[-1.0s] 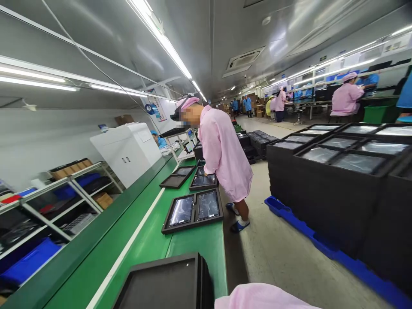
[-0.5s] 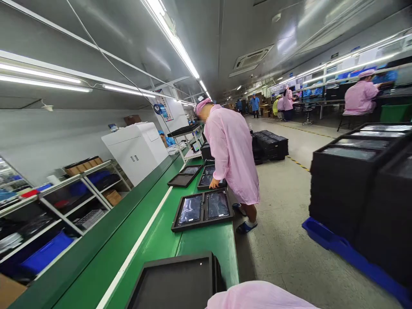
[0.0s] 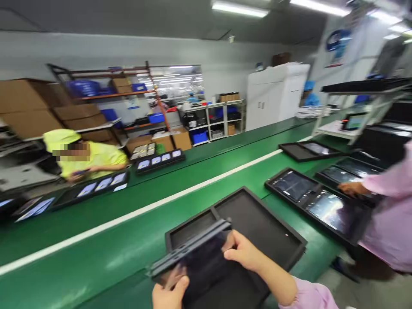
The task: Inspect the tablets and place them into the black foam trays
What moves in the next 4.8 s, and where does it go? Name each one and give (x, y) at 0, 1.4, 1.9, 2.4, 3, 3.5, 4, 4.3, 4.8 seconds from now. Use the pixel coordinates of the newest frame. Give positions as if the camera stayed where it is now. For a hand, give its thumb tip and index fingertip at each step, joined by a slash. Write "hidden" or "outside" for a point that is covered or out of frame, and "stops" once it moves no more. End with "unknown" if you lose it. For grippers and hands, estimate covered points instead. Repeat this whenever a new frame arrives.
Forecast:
gray tablet: (193, 256) (217, 255) hidden hidden (200, 261) (197, 256) (199, 261) (206, 275) (202, 266)
gray tablet: (196, 270) (211, 264) hidden hidden (196, 265) (193, 260) (195, 265) (201, 280) (197, 272)
left hand: (192, 279)/(187, 275) (188, 234)/(186, 232) unknown
right hand: (217, 257)/(215, 245) (215, 262)/(207, 239) unknown

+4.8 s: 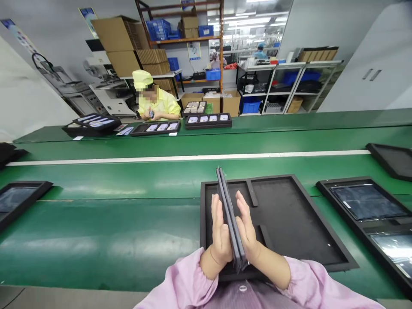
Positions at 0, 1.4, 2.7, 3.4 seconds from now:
gray tablet: (233, 219) (253, 223) (237, 231) (241, 231)
gray tablet: (228, 221) (247, 227) (232, 233) (235, 233)
left hand: (224, 228)/(222, 202) (221, 180)/(232, 181) (209, 181)/(225, 190) (214, 178)/(229, 188)
right hand: (239, 221)/(235, 202) (227, 181)/(226, 172) (249, 253)/(256, 252) (246, 228)/(247, 231)

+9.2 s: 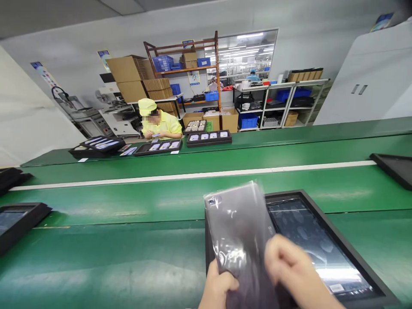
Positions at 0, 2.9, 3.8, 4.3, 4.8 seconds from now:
gray tablet: (241, 245) (353, 219) stops
gray tablet: hidden (237, 250) (236, 239) stops
gray tablet: hidden (300, 253) (296, 242) stops
black foam tray: (18, 223) (269, 254) (263, 243) stops
clear plastic film: hidden (236, 252) (229, 260) (233, 245) (235, 213)
left hand: (234, 280)/(236, 258) (210, 248)/(197, 240) (212, 246)/(208, 233) (217, 231)/(207, 212) (212, 222)/(207, 214)

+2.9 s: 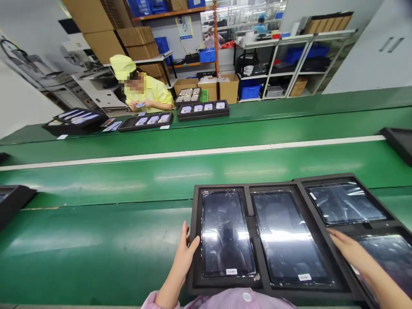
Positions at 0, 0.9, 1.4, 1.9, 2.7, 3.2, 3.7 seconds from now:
gray tablet: (225, 233) (225, 225) stops
gray tablet: (291, 237) (287, 225) stops
black foam tray: (259, 238) (253, 228) stops
clear plastic film: (225, 233) (217, 244) (222, 228) (226, 196) (239, 215) stops
clear plastic film: (291, 237) (291, 237) (291, 237) (291, 237) (291, 237) (287, 213) (249, 184)
left hand: (198, 232)/(185, 222) (201, 228)/(197, 215) (206, 213)/(196, 194) (202, 204)/(197, 196) (278, 275)/(277, 258) (280, 262)/(279, 265) (225, 193)/(222, 197)

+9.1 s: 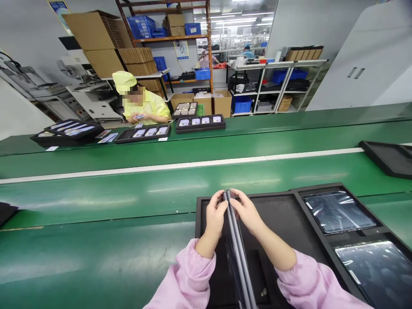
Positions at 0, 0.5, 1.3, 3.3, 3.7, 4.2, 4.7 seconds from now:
gray tablet: (236, 251) (233, 245) (234, 247) (255, 258) (254, 225) (256, 224) (263, 237)
gray tablet: (241, 249) (238, 245) (240, 247) (263, 257) (264, 211) (264, 212) (268, 230)
right hand: (230, 202)/(228, 194) (228, 203)/(225, 196) (230, 208)/(225, 195) (244, 199)/(241, 189) (287, 242)/(270, 217) (286, 243)/(270, 219) (284, 257)/(269, 248)

